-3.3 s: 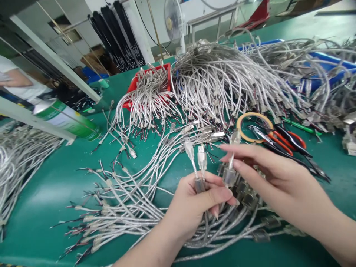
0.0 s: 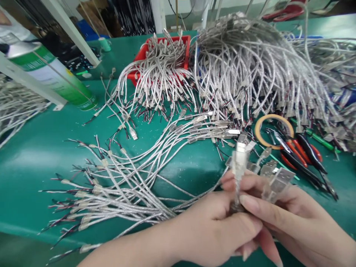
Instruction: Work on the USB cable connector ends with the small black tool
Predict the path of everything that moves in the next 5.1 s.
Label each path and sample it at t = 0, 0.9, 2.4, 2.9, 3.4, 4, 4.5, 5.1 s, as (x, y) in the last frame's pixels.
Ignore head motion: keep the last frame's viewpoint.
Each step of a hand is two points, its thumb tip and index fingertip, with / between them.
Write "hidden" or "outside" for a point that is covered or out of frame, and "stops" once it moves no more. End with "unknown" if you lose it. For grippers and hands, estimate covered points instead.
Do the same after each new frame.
small black cutters: (296, 158) (296, 158) (296, 158) (294, 151) (286, 165) (262, 203) (264, 203) (277, 184)
silver USB cable with clear plug: (271, 194) (260, 175) (240, 151) (242, 154) (259, 165) (270, 171) (259, 170) (271, 175)
silver USB cable with clear plug: (238, 185) (216, 173) (214, 165) (211, 170) (208, 168) (213, 177) (218, 178) (219, 176)
left hand: (264, 217)/(264, 254) (257, 192)/(242, 192) (246, 186)/(224, 174) (244, 188)/(226, 176) (250, 193)/(235, 181) (259, 206)/(238, 188) (254, 204)/(240, 192) (266, 203)/(246, 197)
right hand: (243, 202)/(228, 193) (252, 184)/(235, 184) (313, 126)/(296, 134) (278, 153)/(281, 153) unknown

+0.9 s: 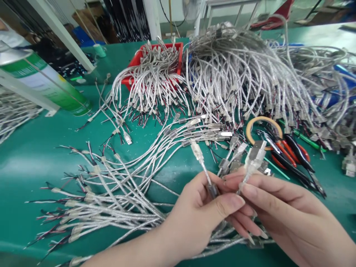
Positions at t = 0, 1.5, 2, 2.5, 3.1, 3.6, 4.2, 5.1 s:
small black cutters: (288, 159) (288, 159) (282, 152) (273, 166) (247, 206) (249, 206) (260, 186) (245, 202)
silver USB cable with clear plug: (247, 177) (228, 154) (230, 157) (246, 167) (256, 173) (247, 172) (256, 176) (244, 171)
silver USB cable with clear plug: (207, 177) (204, 168) (201, 173) (199, 171) (204, 181) stops
left hand: (244, 194)/(232, 195) (234, 188)/(214, 177) (232, 190)/(217, 179) (238, 195)/(225, 183) (247, 208)/(228, 191) (243, 206)/(231, 195) (251, 205)/(235, 199) (243, 206)/(232, 195)
right hand: (240, 186)/(225, 187) (294, 128)/(282, 136) (268, 154)/(271, 154) unknown

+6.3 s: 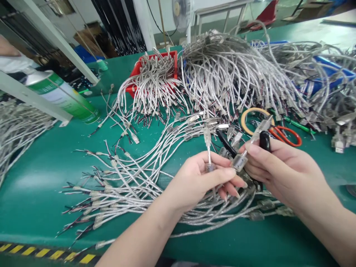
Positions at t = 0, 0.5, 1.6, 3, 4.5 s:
small black cutters: (257, 152) (234, 164) (244, 136) (238, 149) (236, 151)
silver USB cable with clear plug: (246, 151) (239, 147) (226, 137) (217, 132) (219, 134)
silver USB cable with clear plug: (210, 157) (206, 158) (193, 155) (187, 153) (189, 155)
left hand: (243, 171)/(229, 169) (238, 171)/(226, 169) (226, 162)/(218, 157) (222, 159)/(214, 155) (224, 160)/(216, 155)
right hand: (247, 144)/(247, 158) (238, 166)/(225, 159) (245, 143)/(245, 160) (245, 165)/(227, 150) (234, 173)/(221, 154)

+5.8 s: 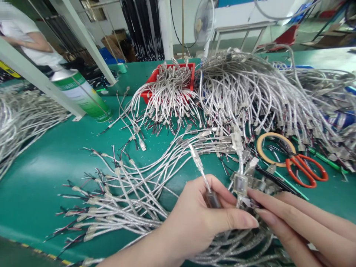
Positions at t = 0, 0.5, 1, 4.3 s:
small black cutters: (261, 191) (274, 191) hidden (297, 196)
silver USB cable with clear plug: (241, 171) (252, 173) (243, 172) (275, 188)
silver USB cable with clear plug: (206, 184) (208, 184) (208, 185) (217, 197)
left hand: (280, 236)/(230, 205) (283, 237)/(232, 207) (281, 231)/(231, 206) (261, 213)/(254, 227)
right hand: (267, 216)/(247, 186) (280, 214)/(261, 184) unknown

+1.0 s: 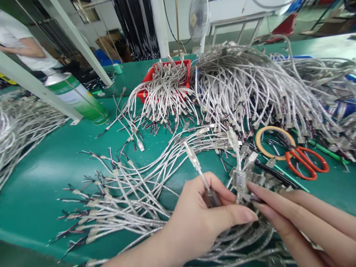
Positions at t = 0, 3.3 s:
silver USB cable with clear plug: (239, 168) (272, 183)
silver USB cable with clear plug: (205, 182) (215, 195)
left hand: (278, 226)/(229, 202) (259, 208)/(253, 223)

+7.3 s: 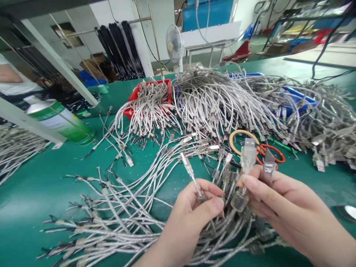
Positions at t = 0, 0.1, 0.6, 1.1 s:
silver USB cable with clear plug: (197, 186) (199, 186) (211, 186) (227, 194)
left hand: (226, 199)/(220, 195) (219, 198)/(218, 194) (234, 204)/(219, 183) (249, 223)/(225, 200)
right hand: (242, 176)/(247, 194) (244, 177)/(249, 198) (247, 176)/(240, 191) unknown

